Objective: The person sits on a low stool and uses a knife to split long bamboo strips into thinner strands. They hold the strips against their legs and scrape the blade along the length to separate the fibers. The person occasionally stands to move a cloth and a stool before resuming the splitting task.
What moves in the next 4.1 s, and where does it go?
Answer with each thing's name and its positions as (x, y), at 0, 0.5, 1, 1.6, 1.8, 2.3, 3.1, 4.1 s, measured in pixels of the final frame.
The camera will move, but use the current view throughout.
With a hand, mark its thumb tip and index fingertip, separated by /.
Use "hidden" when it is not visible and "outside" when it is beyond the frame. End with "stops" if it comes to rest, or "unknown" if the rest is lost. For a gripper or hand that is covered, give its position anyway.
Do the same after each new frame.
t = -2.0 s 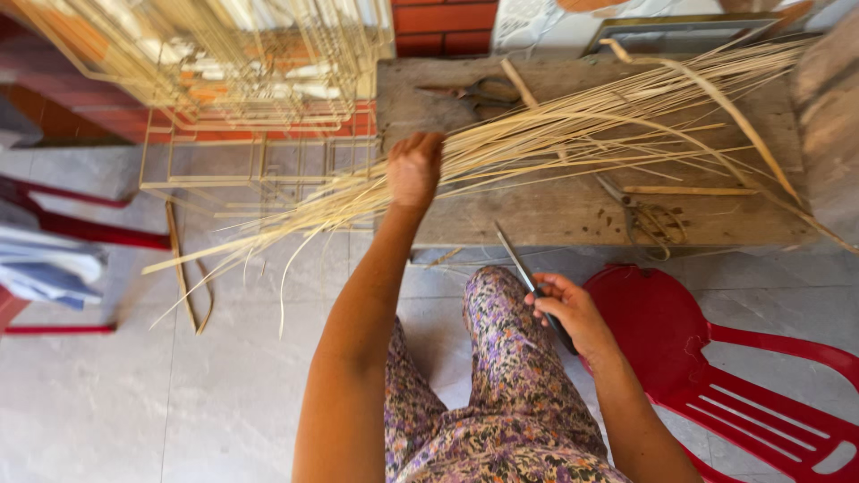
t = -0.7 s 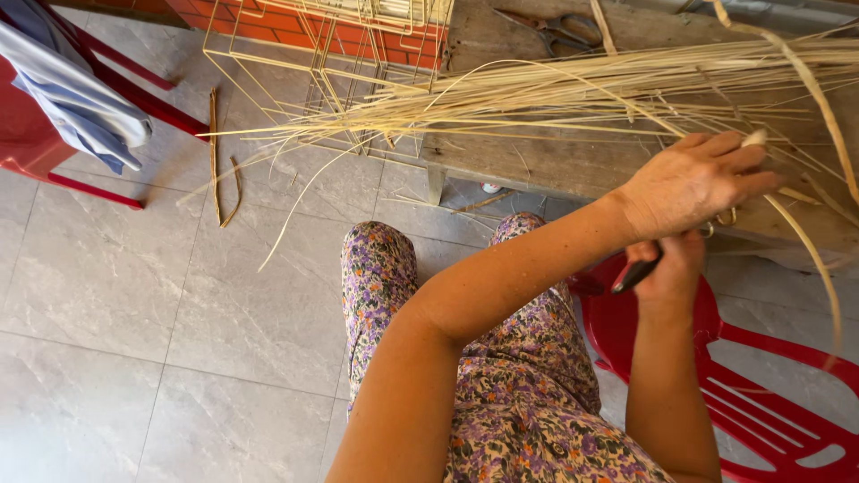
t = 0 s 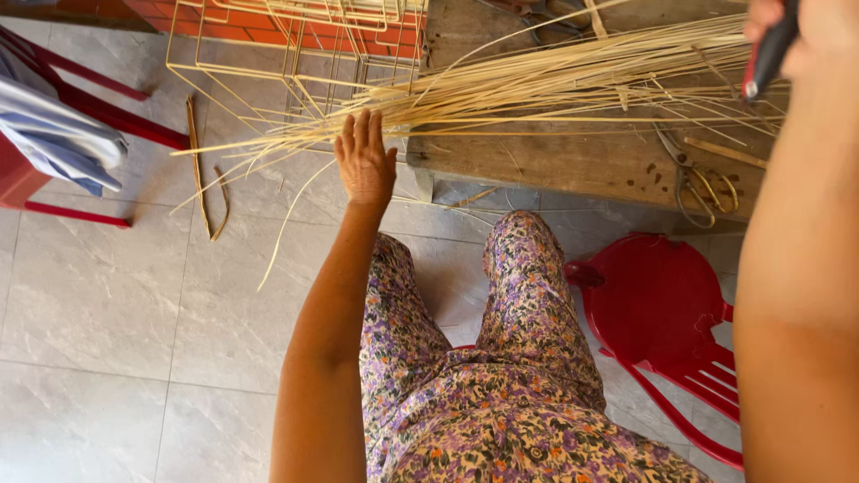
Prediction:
knife with black and red handle: (778, 34) (638, 71) (621, 178) (584, 184) (562, 187) (554, 172) (550, 156) (555, 164)
small bunch of bamboo strips: hidden (496, 114) (517, 147) (515, 167) (513, 175) (500, 178) (484, 173) (462, 188)
long wide bamboo strip: (523, 31) (411, 54) stops
left hand: (394, 150)/(378, 112) (413, 150)/(411, 117) (448, 146)/(447, 138) (460, 171)/(461, 168) (468, 186)/(473, 177) (363, 149)/(363, 129) (280, 180)/(288, 154) (321, 250)/(315, 245)
right hand: outside (616, 73)/(614, 56) (599, 184)/(598, 170) (564, 181)/(563, 174) (545, 179)/(539, 176) (537, 162)/(535, 169) (531, 153)/(532, 157) (538, 157)/(535, 156)

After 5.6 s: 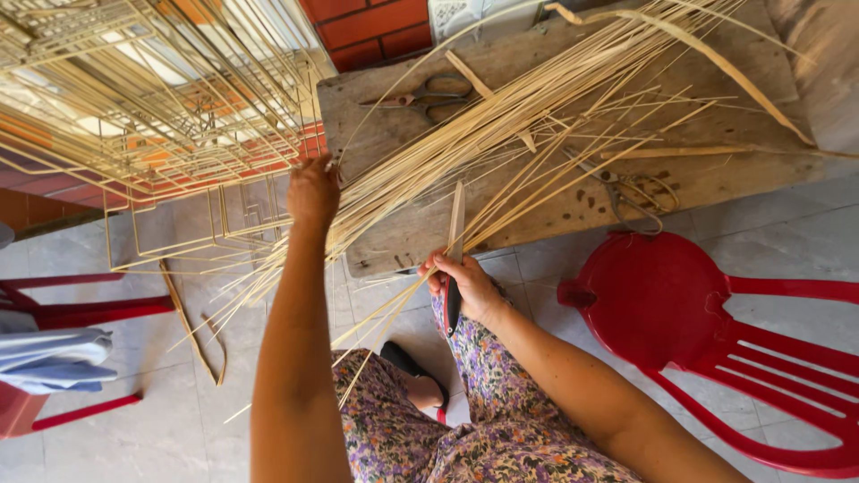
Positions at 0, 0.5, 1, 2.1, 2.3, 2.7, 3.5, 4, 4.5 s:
knife with black and red handle: (454, 258) (450, 258) (448, 265) (454, 285) (462, 285) (453, 303) (511, 225) (553, 235) (536, 229)
small bunch of bamboo strips: (440, 268) (437, 263) (430, 273) (433, 287) (430, 298) (425, 310) (423, 310) (432, 326) (450, 309)
long wide bamboo strip: (389, 87) (285, 107) (259, 285) (391, 294) (395, 314) hidden hidden hidden hidden
left hand: (335, 169)/(328, 156) (273, 122)/(280, 115) (260, 261)/(264, 258) (342, 381)/(338, 378) (343, 414)/(340, 407) (368, 442)/(357, 420) outside outside/(276, 474) (351, 416)/(343, 397)
right hand: (439, 258)/(433, 264) (434, 258)/(429, 263) (432, 263)/(427, 266) (442, 284)/(420, 272) (447, 287)/(425, 268) (440, 293)/(426, 282) (495, 225)/(486, 217) (537, 224)/(528, 222) (519, 225)/(512, 219)

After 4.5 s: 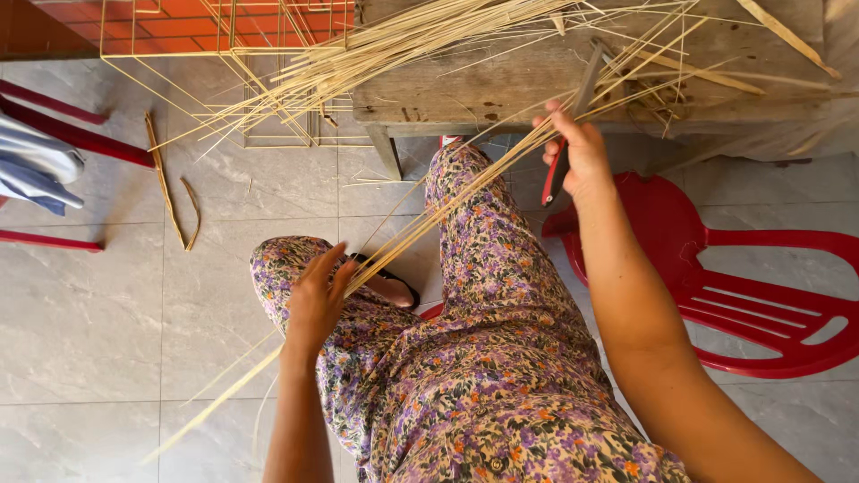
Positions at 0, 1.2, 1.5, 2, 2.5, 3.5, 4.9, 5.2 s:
knife with black and red handle: (572, 125) (590, 115) (593, 104) (605, 103) (567, 159) (503, 148) (482, 142) (482, 140)
large bundle of bamboo strips: (450, 27) (450, 27) (450, 27) (450, 27) (450, 27) (450, 27) outside outside
small bunch of bamboo strips: (463, 195) (429, 216) (426, 208) (444, 213) (441, 211) (434, 224) (463, 191) (462, 187)
long wide bamboo strip: hidden (332, 180) (157, 154) (88, 244) (237, 231) (493, 146) (490, 104) (488, 104)
left hand: (349, 267)/(342, 249) (312, 219)/(314, 216) (182, 243)/(189, 232) (90, 355)/(84, 346) (157, 428)/(167, 418) (277, 233)/(280, 211) (327, 74)/(328, 73) (338, 72)/(346, 97)
right hand: (556, 115)/(548, 113) (574, 98)/(576, 114) (576, 91)/(579, 104) (604, 90)/(602, 93) (562, 153)/(561, 140) (499, 147)/(492, 138) (482, 139)/(473, 137) (482, 139)/(473, 136)

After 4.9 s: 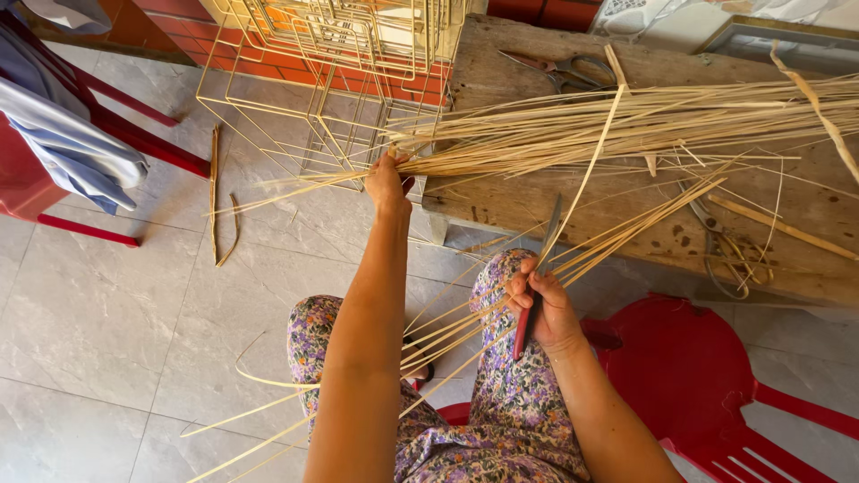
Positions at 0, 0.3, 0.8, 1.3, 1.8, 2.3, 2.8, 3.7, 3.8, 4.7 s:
knife with black and red handle: (537, 278) (538, 276) (538, 276) (545, 281) (545, 282) (545, 282) (553, 284) (532, 282) (531, 287) (661, 289)
large bundle of bamboo strips: (584, 127) (585, 125) (585, 125) (610, 125) (620, 109) (677, 76) (580, 59) (558, 88) stops
small bunch of bamboo strips: (503, 306) (504, 303) (499, 308) (509, 309) (511, 307) (513, 308) (522, 309) (480, 338) (475, 351) outside
long wide bamboo strip: (553, 241) (552, 243) (555, 244) (564, 240) (563, 242) (564, 248) (575, 244) (491, 307) (477, 319) (484, 263)
left hand: (389, 152)/(390, 147) (402, 163)/(402, 177) (468, 171)/(444, 118) (486, 156)/(471, 116) (500, 138)/(486, 115) (596, 94)/(588, 81) (487, 58)/(485, 21) (448, 346)/(450, 332) (429, 353)/(432, 343) (139, 419)/(112, 405)
right hand: (538, 275)/(528, 268) (538, 277)/(529, 269) (540, 280)/(530, 272) (545, 282)/(535, 277) (546, 283)/(535, 279) (543, 286)/(534, 282) (550, 286)/(541, 282) (524, 283)/(517, 275) (525, 286)/(519, 278) (660, 270)/(652, 267)

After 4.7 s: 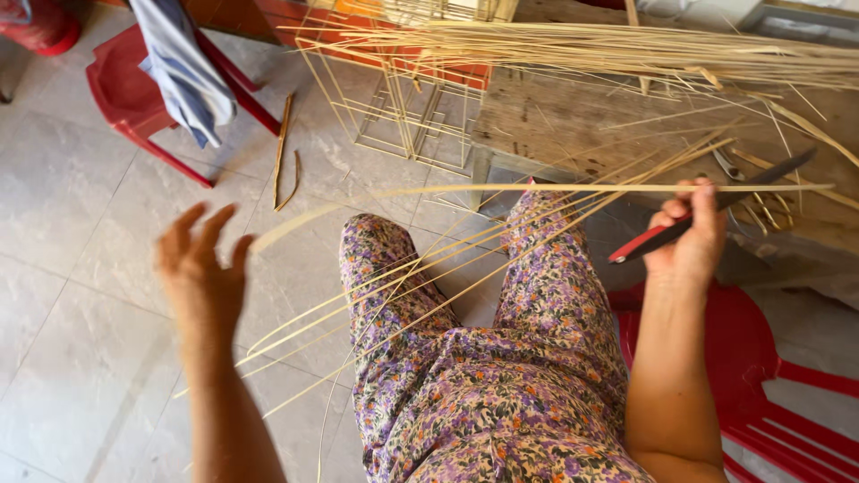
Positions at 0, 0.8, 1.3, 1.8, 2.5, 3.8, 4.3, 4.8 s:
knife with black and red handle: (709, 207) (459, 252) (471, 267) (463, 272) (468, 275) (481, 257) (456, 254) (464, 246)
long wide bamboo strip: (537, 188) (438, 217) (417, 237) (415, 239) (423, 227) (426, 218) (416, 203) (422, 202)
left hand: (252, 234)/(240, 208) (447, 217)/(441, 204) (422, 250)/(420, 222) (421, 253)/(419, 220) (419, 246)/(422, 220) (410, 246)/(412, 217) (391, 230)/(396, 208) (391, 230)/(395, 208)
right hand: (708, 187)/(700, 186) (451, 243)/(448, 254) (480, 256)/(444, 201) (474, 262)/(438, 210) (477, 259)/(443, 213) (484, 234)/(456, 194) (458, 230)/(427, 196) (466, 217)/(437, 189)

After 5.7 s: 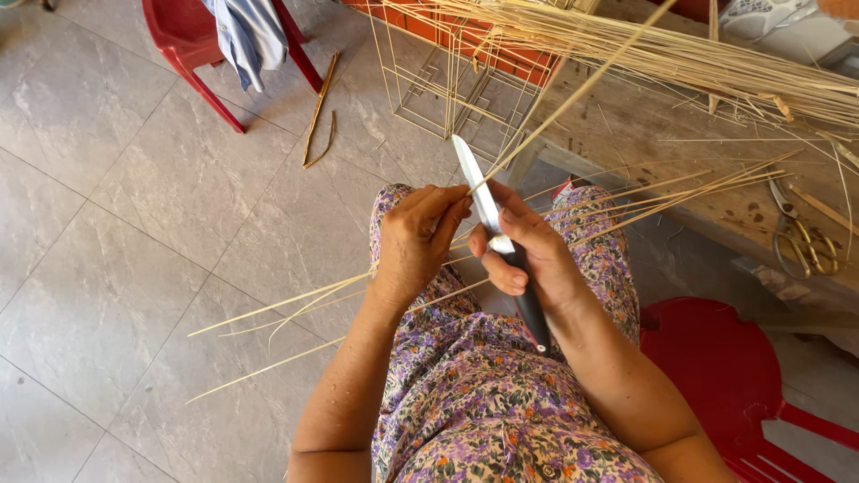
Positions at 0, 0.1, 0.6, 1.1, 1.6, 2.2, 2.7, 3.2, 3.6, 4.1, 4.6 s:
knife with black and red handle: (501, 243) (507, 239) (494, 246) (499, 246) (523, 237) (532, 237) (541, 231) (520, 243) (501, 249) (500, 254) (515, 244)
long wide bamboo strip: (481, 182) (484, 182) (478, 187) (477, 188) (492, 188) (501, 185) (504, 185) (493, 193) (486, 191) stops
left hand: (465, 204)/(468, 189) (462, 207)/(468, 189) (462, 208)/(465, 193) (462, 212)/(466, 198) (465, 216)/(472, 200) (474, 210)/(480, 193) (466, 215)/(470, 200) (470, 216)/(473, 198) (470, 214)/(473, 197) (468, 217)/(473, 205) (464, 219)/(466, 209)
right hand: (508, 213)/(480, 181) (516, 210)/(487, 178) (504, 217)/(476, 186) (508, 215)/(475, 188) (534, 209)/(500, 179) (545, 204)/(512, 177) (562, 198)/(523, 167) (532, 211)/(503, 184) (514, 216)/(487, 190) (511, 222)/(484, 194) (527, 214)/(500, 189)

